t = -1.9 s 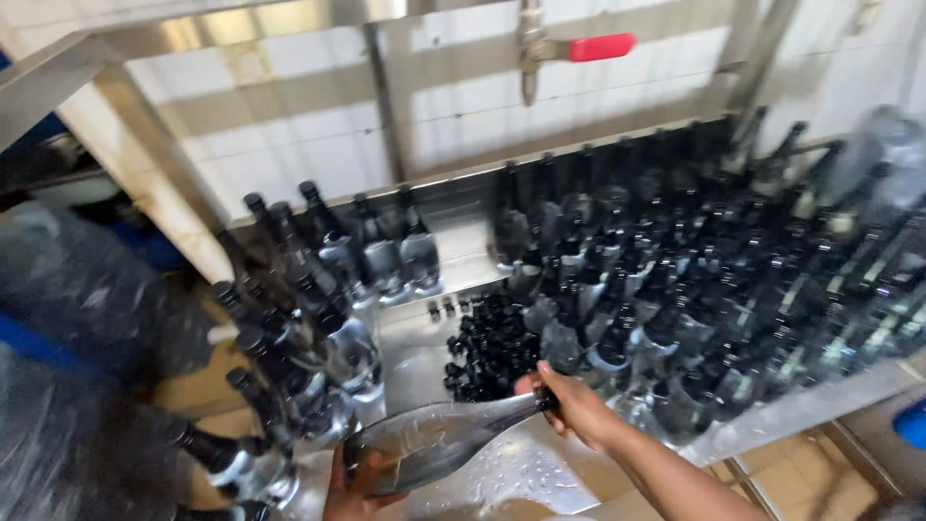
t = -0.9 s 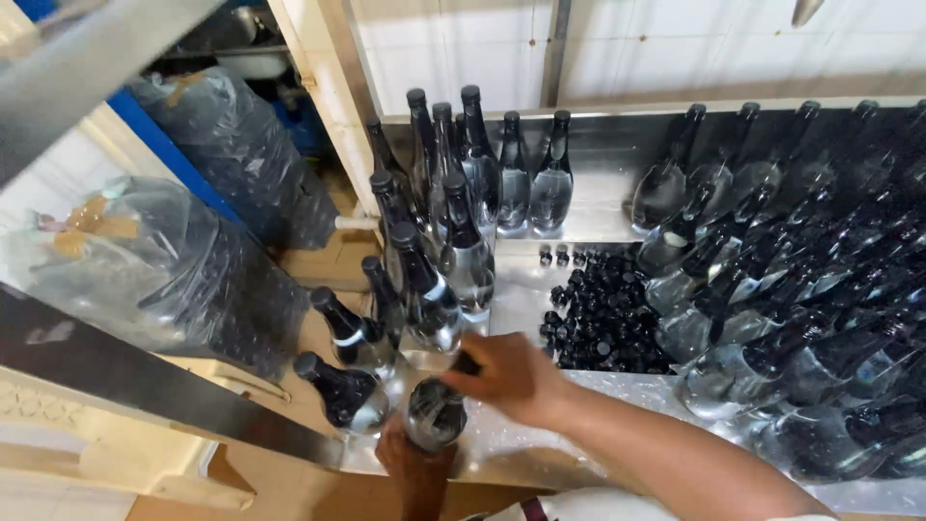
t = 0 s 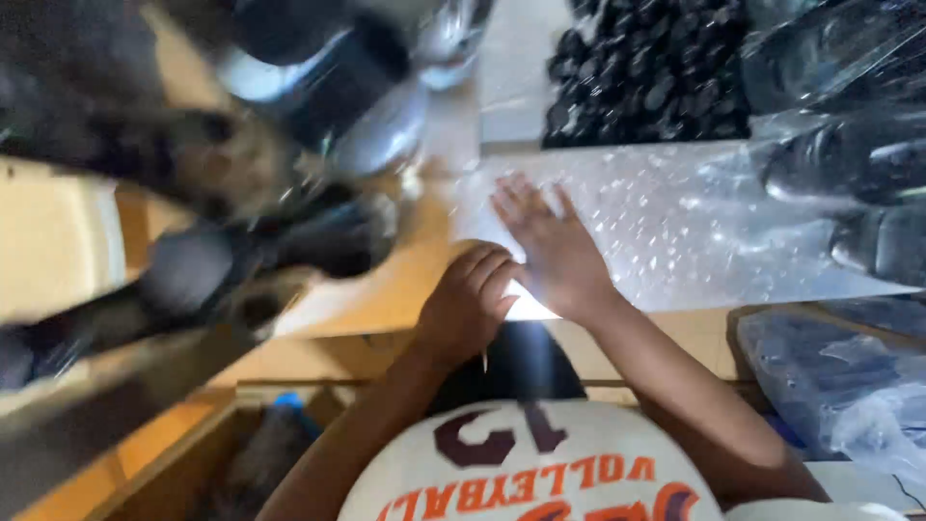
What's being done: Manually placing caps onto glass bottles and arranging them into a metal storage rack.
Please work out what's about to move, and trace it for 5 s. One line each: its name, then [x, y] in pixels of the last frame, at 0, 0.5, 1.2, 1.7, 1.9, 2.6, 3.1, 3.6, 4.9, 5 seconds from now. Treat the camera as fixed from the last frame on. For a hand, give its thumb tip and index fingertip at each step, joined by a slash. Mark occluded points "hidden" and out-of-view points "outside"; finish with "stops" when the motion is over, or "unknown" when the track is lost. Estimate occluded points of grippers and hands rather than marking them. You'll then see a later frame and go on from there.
glass bottle with black cap: hidden hidden [914, 194] [913, 199] [878, 211] [439, 341] [437, 418] [383, 395] [437, 349] [418, 343]
left hand: [513, 281]/[513, 257] [507, 304]/[499, 261] [512, 289]/[490, 248] [601, 218]/[589, 182] [585, 231]/[571, 206] [343, 406]/[371, 370] outside [401, 429]/[284, 449] [376, 407]/[359, 399] [385, 392]/[345, 373]
right hand: [510, 247]/[507, 203] [527, 116]/[528, 107] [757, 94]/[765, 125] outside outside [623, 314]/[609, 298] [582, 352]/[603, 388] [472, 494]/[476, 460] [565, 339]/[563, 353] [540, 382]/[539, 349]

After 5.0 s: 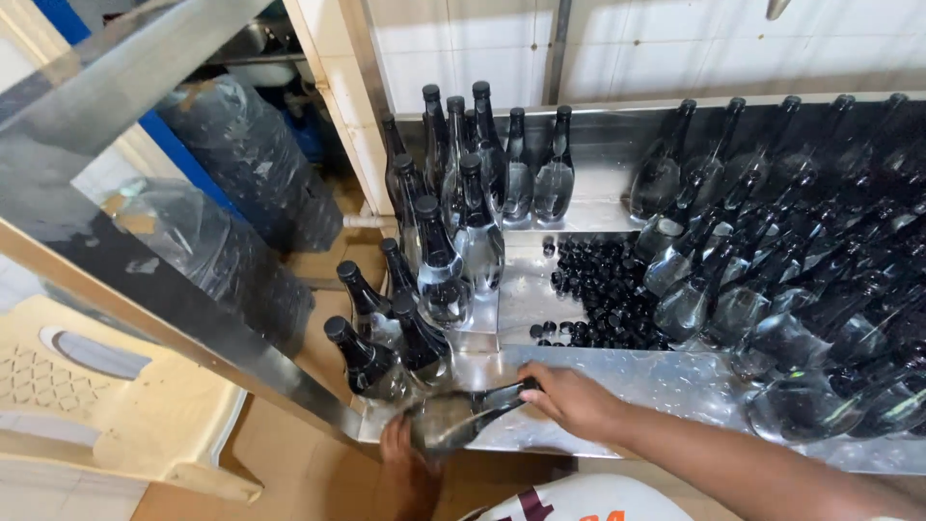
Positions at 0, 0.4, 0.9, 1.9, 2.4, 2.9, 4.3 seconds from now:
glass bottle with black cap: hidden hidden hidden hidden [684, 294] [684, 294] [702, 285]
left hand: [429, 448]/[411, 413] [424, 444]/[420, 416] [440, 439]/[433, 402] unknown
right hand: [524, 393]/[527, 387] [557, 374]/[541, 369] [534, 378]/[517, 371] [573, 369]/[570, 343] [554, 338]/[550, 342] [644, 324]/[633, 326] [721, 234]/[728, 217]

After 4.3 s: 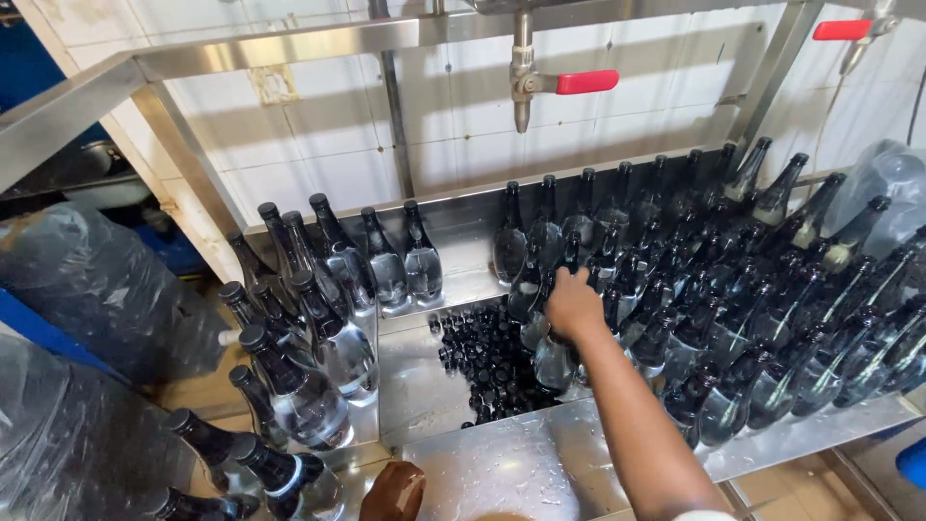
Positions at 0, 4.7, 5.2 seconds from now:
glass bottle with black cap: [557, 349] [457, 251] [457, 251]
right hand: [556, 301]/[559, 284] [551, 352]/[555, 349] [542, 268]/[548, 267]

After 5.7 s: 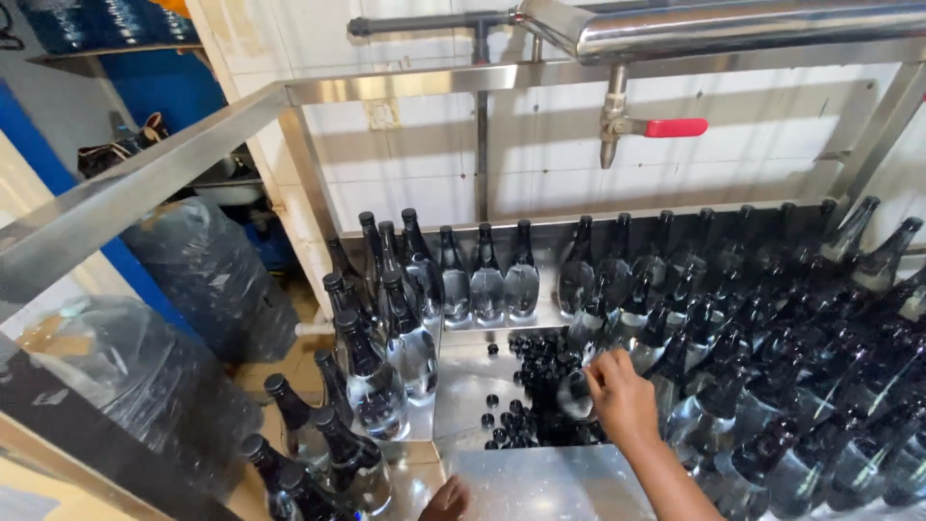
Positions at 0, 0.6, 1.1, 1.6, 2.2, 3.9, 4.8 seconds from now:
glass bottle with black cap: [582, 388] [483, 509] outside outside [405, 481] [411, 468] [411, 468]
glass bottle with black cap: hidden hidden hidden hidden hidden [600, 520] outside
left hand: [471, 480]/[462, 467] [427, 518]/[413, 493] outside/[397, 504] outside outside/[461, 516] outside outside
right hand: [584, 372]/[596, 376] [573, 467]/[589, 488] [578, 510]/[566, 487] [557, 433]/[549, 475] [378, 436]/[394, 445] [625, 496]/[621, 478] [606, 437]/[600, 452]

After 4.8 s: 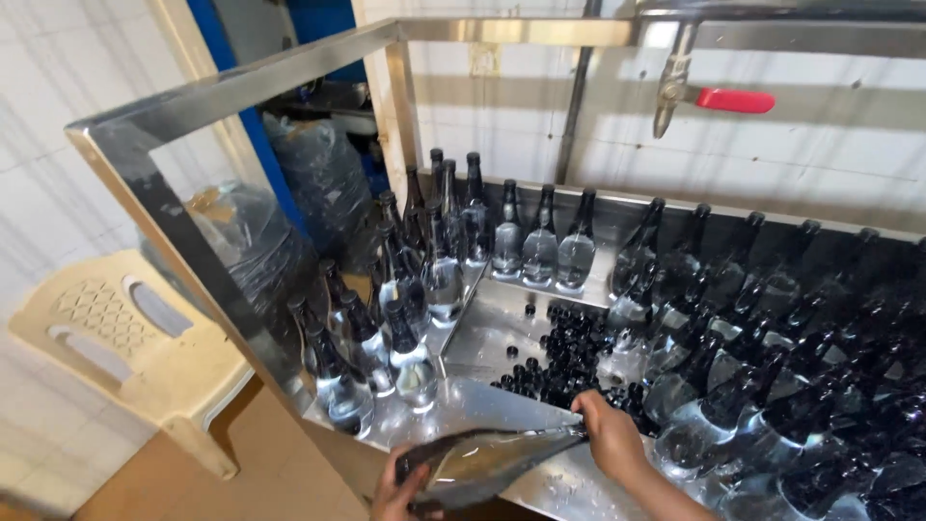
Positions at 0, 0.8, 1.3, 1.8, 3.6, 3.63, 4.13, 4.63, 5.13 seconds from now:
glass bottle with black cap: [477, 463] [406, 440] [385, 410] hidden hidden hidden hidden hidden [393, 389]
glass bottle with black cap: hidden hidden hidden hidden [700, 420] [700, 419] [626, 427] [533, 417] [528, 416]
left hand: [427, 466]/[420, 449] [401, 492]/[365, 436] [401, 447]/[355, 426] [376, 352]/[345, 333] [454, 338]/[444, 323] [459, 358]/[453, 335] [506, 397]/[516, 417] [480, 386]/[476, 415] [491, 408]/[491, 376]
right hand: [586, 401]/[577, 413] [489, 369]/[500, 409] [408, 379]/[403, 377] [492, 400]/[499, 398] [737, 351]/[758, 352] [735, 355]/[753, 356] [644, 415]/[633, 404] [625, 432]/[632, 427] [628, 430]/[620, 446]

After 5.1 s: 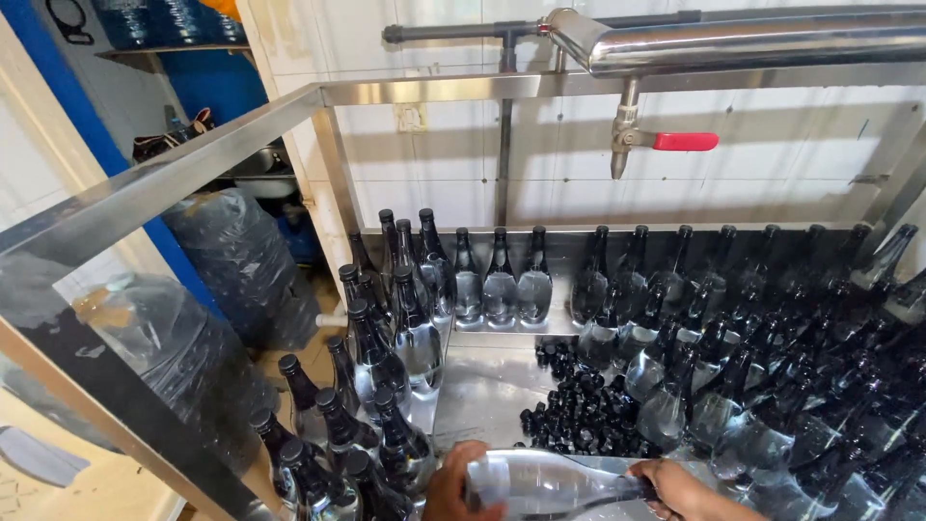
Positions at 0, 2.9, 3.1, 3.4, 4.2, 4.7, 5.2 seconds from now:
glass bottle with black cap: [538, 485] [468, 339] stops
glass bottle with black cap: [600, 336] [602, 338] [600, 343] [593, 342] [529, 449] [527, 442] [530, 463]
right hand: [631, 465]/[628, 486] [607, 290]/[614, 283] [603, 296]/[611, 296] [603, 314]/[602, 314] [652, 416]/[621, 417] [646, 413]/[622, 405] [657, 426]/[643, 416]

